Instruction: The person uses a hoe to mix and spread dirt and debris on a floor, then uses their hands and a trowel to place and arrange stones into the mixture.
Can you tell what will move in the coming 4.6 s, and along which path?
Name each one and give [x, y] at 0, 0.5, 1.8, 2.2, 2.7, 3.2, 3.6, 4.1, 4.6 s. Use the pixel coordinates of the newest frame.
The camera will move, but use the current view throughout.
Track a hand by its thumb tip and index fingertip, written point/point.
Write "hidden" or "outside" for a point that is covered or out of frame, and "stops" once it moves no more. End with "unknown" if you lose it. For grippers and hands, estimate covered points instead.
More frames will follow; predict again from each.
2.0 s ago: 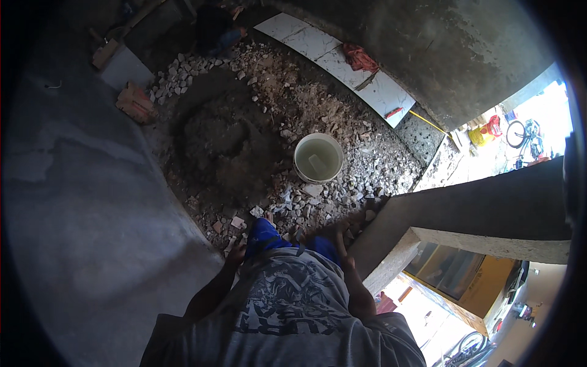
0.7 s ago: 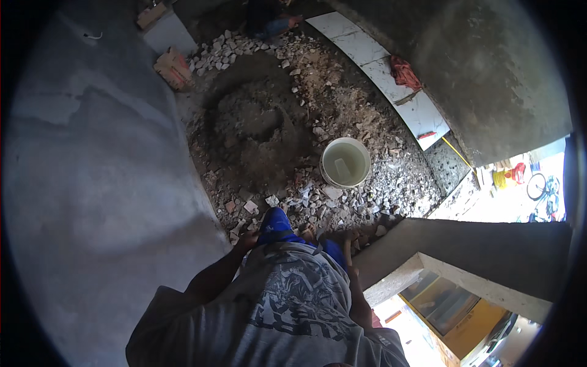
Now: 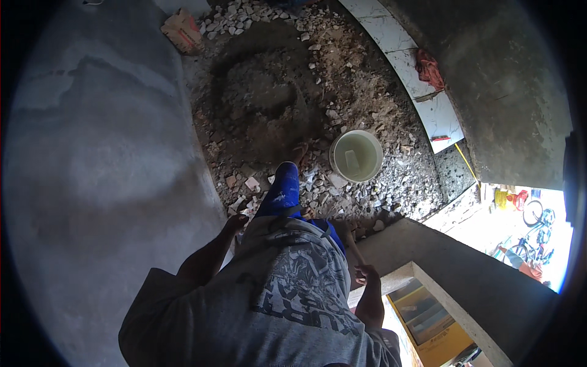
wooden-handled hoe: [353, 250] [379, 206] [381, 57] [374, 50] [369, 47] [367, 46] [367, 48] [370, 46] [367, 43]
left hand: [249, 217]/[246, 218] [250, 144]/[249, 144] [296, 42]/[294, 45] [270, 51]/[270, 56] [249, 50]/[248, 55] [251, 39]/[249, 45] [249, 47]/[249, 51] [251, 37]/[250, 40] [251, 31]/[250, 36]
right hand: [355, 266]/[357, 269] [398, 231]/[401, 235] [383, 74]/[386, 74] [380, 62]/[384, 62] [377, 56]/[382, 56] [372, 56]/[377, 56] [374, 58]/[379, 58] [372, 55]/[375, 55] [369, 51]/[371, 54]

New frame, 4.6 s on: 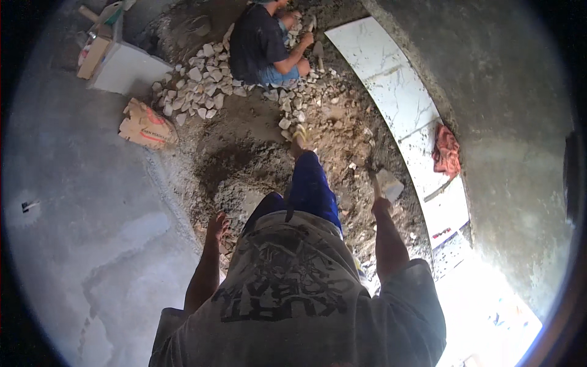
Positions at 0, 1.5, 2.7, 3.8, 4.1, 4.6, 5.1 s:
left hand: [225, 216]/[225, 213] [228, 198]/[228, 194] [228, 246]/[229, 246] [236, 213]/[234, 211] [240, 202]/[240, 199] [241, 212]/[242, 212] [251, 228]/[251, 219]
right hand: [376, 206]/[379, 207] [384, 213]/[386, 210] [379, 210]/[383, 206] [386, 211]/[387, 207] [379, 212]/[388, 204] [386, 210]/[389, 206] [390, 209]/[391, 204]

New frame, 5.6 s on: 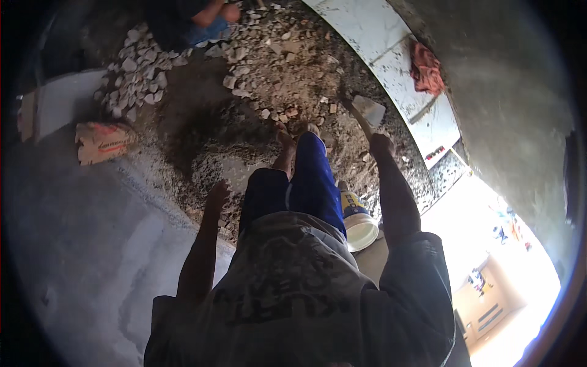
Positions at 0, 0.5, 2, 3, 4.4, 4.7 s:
wooden-handled hoe: [361, 119] [364, 121] [355, 124] [358, 118] [374, 105] [376, 106]
left hand: [225, 185]/[225, 181] [219, 192]/[219, 186] [221, 189]/[221, 185] [186, 155]/[186, 153] [224, 51]/[226, 50] [211, 57]/[218, 50]
right hand: [374, 144]/[375, 142] [375, 143]/[376, 143] [360, 159]/[364, 151] [363, 161]/[371, 149] [380, 134]/[380, 138] [382, 131]/[381, 135]

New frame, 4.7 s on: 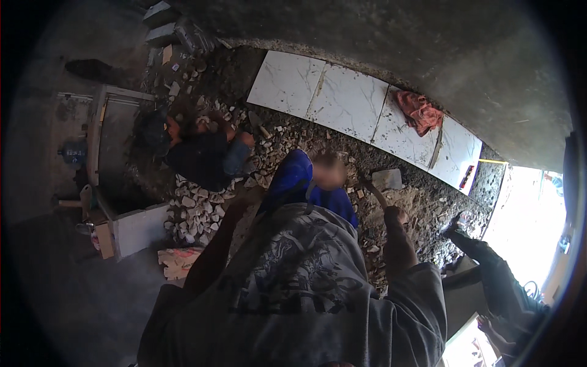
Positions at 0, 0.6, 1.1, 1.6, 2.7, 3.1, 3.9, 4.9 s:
wooden-handled hoe: [376, 191] [379, 191] [379, 191] [377, 190] [379, 188] [376, 188] [376, 186] [365, 189]
left hand: [245, 208]/[248, 201] [248, 209]/[249, 206] [251, 212]/[250, 209] [247, 200]/[249, 200] [252, 216]/[250, 215] [253, 217]/[253, 213] [254, 231]/[256, 229] [252, 240]/[257, 237]

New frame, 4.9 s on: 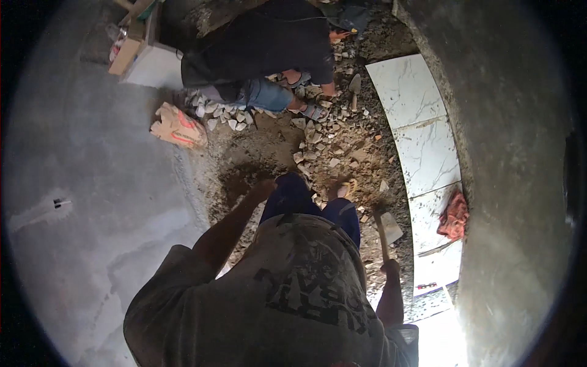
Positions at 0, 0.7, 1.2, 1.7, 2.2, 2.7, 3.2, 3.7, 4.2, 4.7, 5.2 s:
wooden-handled hoe: [382, 234] [349, 183] [313, 164] [311, 156] [299, 151] [299, 155] [262, 169] [227, 163] [234, 153] stops
left hand: [273, 185]/[277, 184] [240, 220]/[242, 220] [235, 227]/[238, 228] [245, 227]/[247, 227] [205, 179]/[208, 178] [192, 170]/[195, 167] [183, 127]/[188, 125] [175, 132]/[179, 132] [181, 128]/[185, 128] [187, 122]/[191, 120] [185, 130]/[188, 127]
right hand: [382, 269]/[387, 267] [363, 218]/[369, 218] [332, 187]/[336, 186] [326, 180]/[331, 176] [296, 176]/[301, 177] [293, 183]/[301, 182] [249, 202]/[257, 201] [215, 197]/[222, 194] [227, 172]/[232, 171] [230, 161]/[234, 163] [226, 161]/[229, 162]

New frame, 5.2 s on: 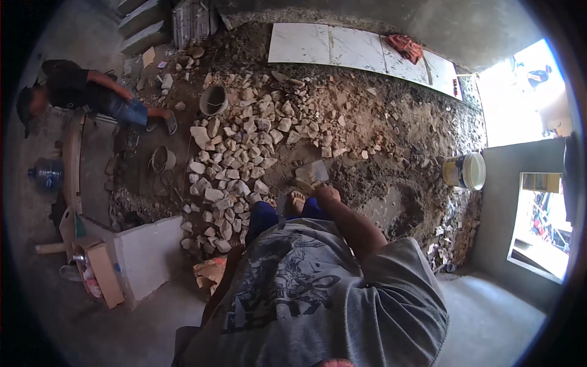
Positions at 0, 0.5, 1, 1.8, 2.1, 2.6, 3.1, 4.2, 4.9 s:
left hand: [247, 249]/[244, 245] [249, 243]/[247, 238] [252, 248]/[251, 243] [263, 249]/[262, 244] [263, 250]/[261, 244] [262, 246]/[262, 241] stops

